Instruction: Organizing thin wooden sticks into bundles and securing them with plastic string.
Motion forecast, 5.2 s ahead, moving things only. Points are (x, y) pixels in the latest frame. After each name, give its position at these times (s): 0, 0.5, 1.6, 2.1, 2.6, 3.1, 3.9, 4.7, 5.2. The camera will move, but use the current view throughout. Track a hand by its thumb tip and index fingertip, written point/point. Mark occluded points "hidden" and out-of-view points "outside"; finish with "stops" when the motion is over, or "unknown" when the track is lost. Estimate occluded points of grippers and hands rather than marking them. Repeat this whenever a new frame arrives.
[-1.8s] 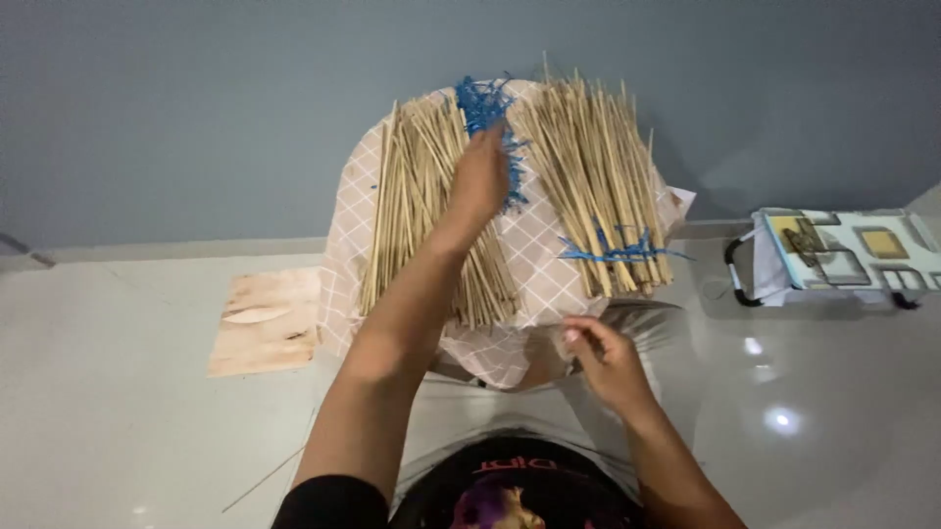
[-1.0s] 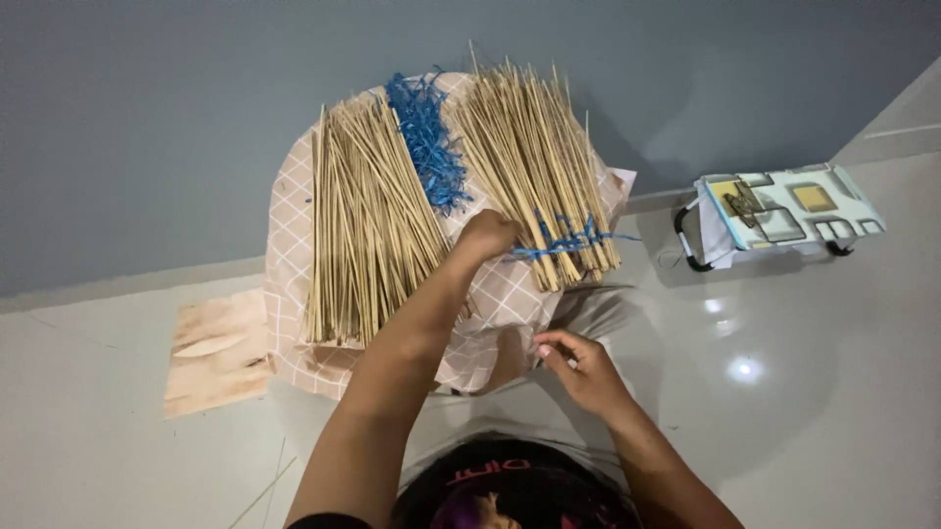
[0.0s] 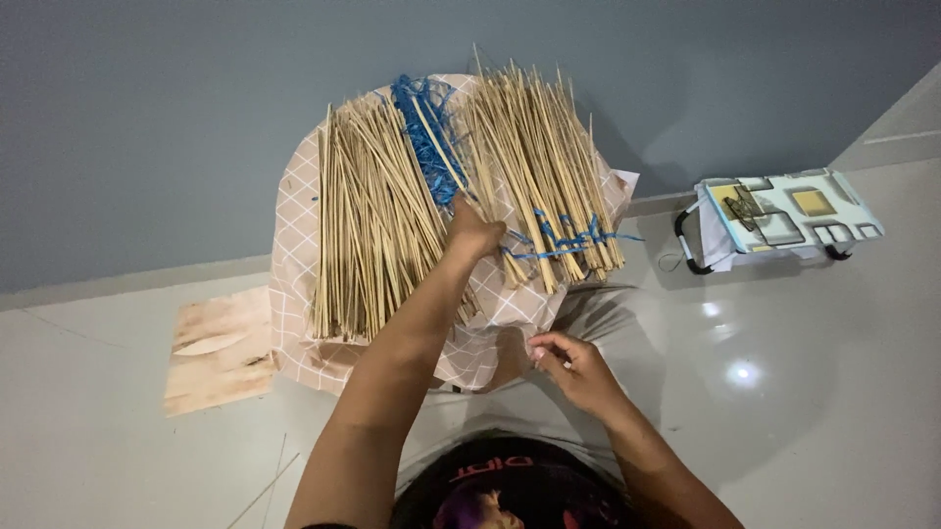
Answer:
bundle of thin wooden sticks: (479, 179) (452, 177) (435, 198) (433, 208) (427, 209) (414, 208) (533, 174) (584, 165) (544, 179)
blue plastic string: (510, 240) (472, 215) hidden (478, 304) (458, 300) (440, 314) (505, 315) (486, 319) (407, 434)
left hand: (502, 227)/(466, 201) (468, 220)/(432, 180) (463, 305)/(413, 252) (462, 302)/(440, 262) (449, 305)/(443, 275) (428, 306)/(436, 283) (490, 328)/(492, 297) (476, 321)/(477, 317) (421, 389)/(419, 377)
right hand: (538, 352)/(528, 347) (538, 357)/(526, 350) (471, 342)/(461, 321) (486, 347)/(477, 320) (446, 267)/(443, 239) (437, 260)/(437, 227) (504, 271)/(494, 270) (504, 275)/(505, 258) (514, 240)/(509, 223)

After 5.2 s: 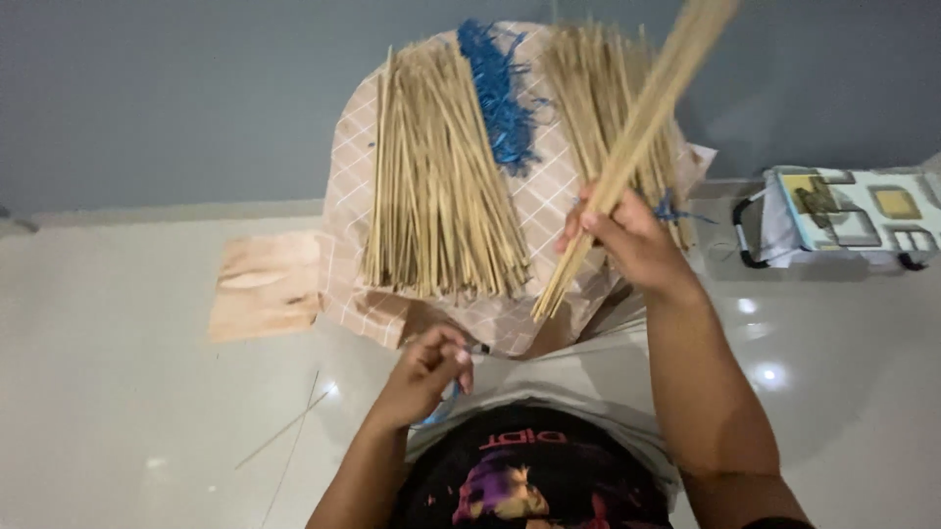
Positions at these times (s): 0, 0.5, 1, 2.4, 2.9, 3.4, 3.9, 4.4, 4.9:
bundle of thin wooden sticks: (635, 147) (477, 156) (479, 174) hidden hidden hidden hidden hidden hidden
blue plastic string: (447, 400) (462, 395) (463, 395) (511, 114) hidden hidden hidden hidden hidden
bundle of thin wooden sticks: hidden (587, 158) (587, 158) (587, 158) (575, 153) (580, 169) (536, 182) (516, 191) (473, 193)
blue plastic string: hidden (601, 232) (601, 232) (601, 232) (593, 229) (591, 271) (541, 305) (542, 302) (534, 308)
left hand: (464, 356)/(462, 344) (473, 372)/(471, 371) (473, 368)/(471, 371) (501, 144)/(510, 120) (546, 345)/(550, 337) (545, 328)/(554, 320) (531, 306)/(538, 308) (533, 314)/(524, 289) (516, 320)/(518, 307)
right hand: (586, 213)/(582, 194) (499, 197)/(500, 187) (494, 210)/(507, 190) (583, 328)/(574, 313) (593, 272)/(607, 248) (590, 319)/(593, 304) (526, 377)/(525, 342) (535, 328)/(524, 331) (518, 327)/(529, 320)

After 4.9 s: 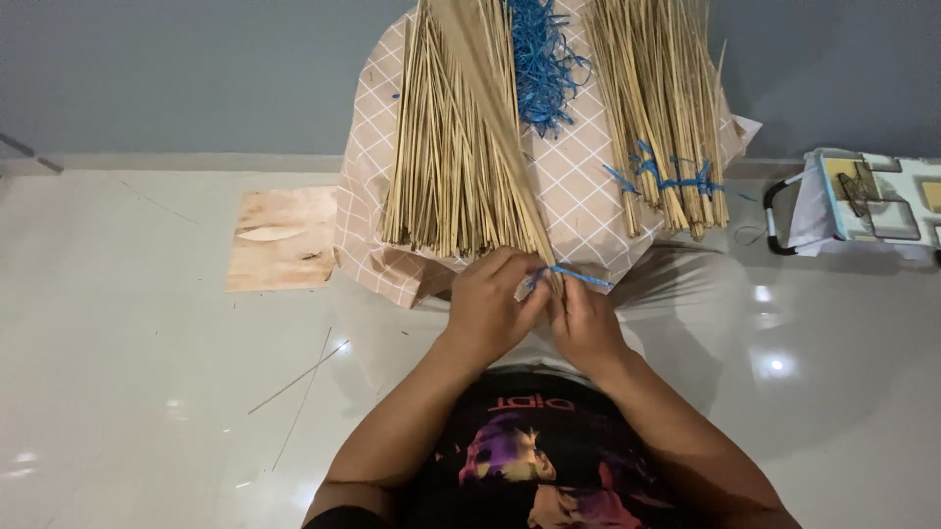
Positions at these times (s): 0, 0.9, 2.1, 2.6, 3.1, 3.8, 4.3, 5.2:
bundle of thin wooden sticks: (504, 150) (515, 114) (538, 127) (635, 128) (742, 101) (506, 138) (503, 140) hidden
blue plastic string: (560, 272) (557, 281) (553, 282) (559, 299) (489, 356) (492, 359) (493, 359) (595, 246)
left hand: (541, 281)/(545, 268) (549, 286)/(541, 278) (534, 292)/(542, 286) (524, 276)/(516, 298) (501, 372)/(483, 363) (506, 382)/(490, 370) (508, 381)/(491, 372) (543, 203)/(545, 176)
right hand: (541, 291)/(551, 286) (548, 309)/(542, 282) (557, 305)/(539, 312) (633, 314)/(616, 317) (668, 263)/(658, 259) (557, 217)/(564, 172) (531, 218)/(543, 190) (584, 260)/(580, 251)

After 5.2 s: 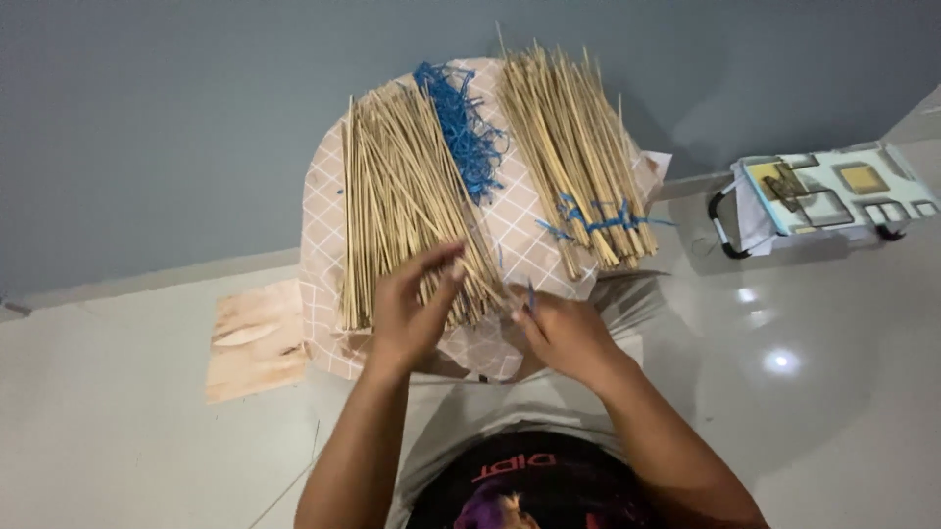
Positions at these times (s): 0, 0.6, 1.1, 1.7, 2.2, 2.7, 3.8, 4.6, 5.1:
bundle of thin wooden sticks: (541, 176) (541, 176) (538, 180) (535, 176) (509, 171) (474, 160) (433, 221) (436, 216) (434, 205)
blue plastic string: (557, 232) (557, 232) (555, 239) (555, 241) (547, 245) (492, 241) (471, 303) (481, 314) (483, 314)
left hand: (465, 274)/(463, 249) (512, 181)/(516, 177) (550, 219)/(539, 235) (556, 217)/(542, 228) (534, 221)/(534, 228) (480, 209)/(476, 184) (468, 301)/(467, 297) (473, 312)/(473, 311) (480, 311)/(472, 307)
right hand: (523, 314)/(520, 305) (569, 358)/(557, 343) (575, 355)/(563, 346) (567, 352)/(552, 351) (560, 354)/(544, 351) (559, 332)/(543, 328) (488, 326)/(485, 301) (495, 332)/(487, 308) (499, 333)/(481, 315)

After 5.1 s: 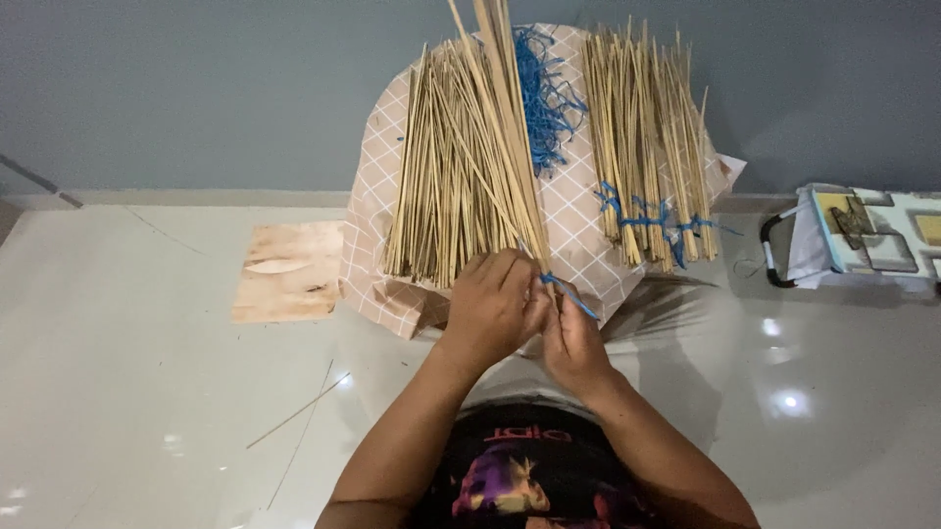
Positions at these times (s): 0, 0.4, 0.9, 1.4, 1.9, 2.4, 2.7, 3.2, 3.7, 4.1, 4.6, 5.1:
bundle of thin wooden sticks: (518, 162) (535, 158) (543, 161) (558, 173) (553, 181) (568, 185) (542, 184) (561, 176) (476, 167) (352, 132) (370, 149) (407, 174)
blue plastic string: (550, 279) (558, 280) (559, 283) (562, 283) (560, 286) (571, 286) (551, 298) (571, 292) (570, 316) (647, 286) (637, 329) (631, 326)
left hand: (539, 278)/(532, 273) (540, 275)/(546, 271) (545, 286)/(546, 281) (551, 290)/(550, 283) (544, 282)/(536, 277) (563, 293)/(559, 269) (528, 263)/(529, 262) (563, 304)/(565, 277) (541, 269)/(562, 279) (419, 223)/(444, 242) (374, 210)/(358, 199) (418, 216)/(399, 209)
right hand: (548, 305)/(532, 284) (550, 308)/(549, 284) (549, 309)/(549, 290) (549, 304)/(547, 287) (560, 312)/(547, 294) (571, 304)/(550, 305) (558, 317)/(540, 311) (566, 316)/(550, 328) (554, 325)/(562, 267) (690, 274)/(663, 271) (648, 318)/(630, 322) (636, 315)/(619, 324)

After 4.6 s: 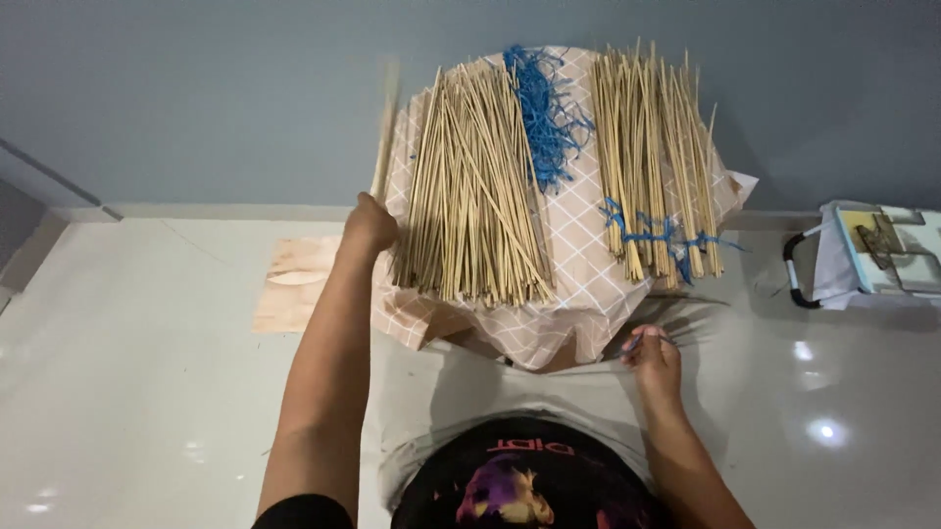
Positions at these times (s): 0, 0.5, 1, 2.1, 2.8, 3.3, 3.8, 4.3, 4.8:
bundle of thin wooden sticks: (382, 162) (418, 186) (408, 185) hidden hidden hidden hidden hidden hidden
blue plastic string: (644, 341) (638, 338) (622, 348) (589, 396) (579, 168) hidden hidden hidden hidden
stick bundle tied with blue string: (609, 159) (609, 159) (609, 159) (609, 159) (609, 159) (608, 162) (612, 201) (615, 194) (598, 196)
left hand: (385, 220)/(371, 209) (428, 226)/(409, 219) (412, 211)/(398, 217) (361, 233)/(372, 234) (337, 304)/(347, 293) (316, 303)/(331, 288) (434, 307)/(435, 306) (593, 311)/(571, 258) (564, 306)/(540, 260)
right hand: (654, 330)/(636, 334) (642, 326)/(625, 336) (638, 333)/(620, 342) (590, 393)/(576, 406) (591, 182)/(601, 162) (611, 261)/(640, 249) (605, 315)/(623, 276) (570, 324)/(615, 271) (568, 331)/(553, 330)

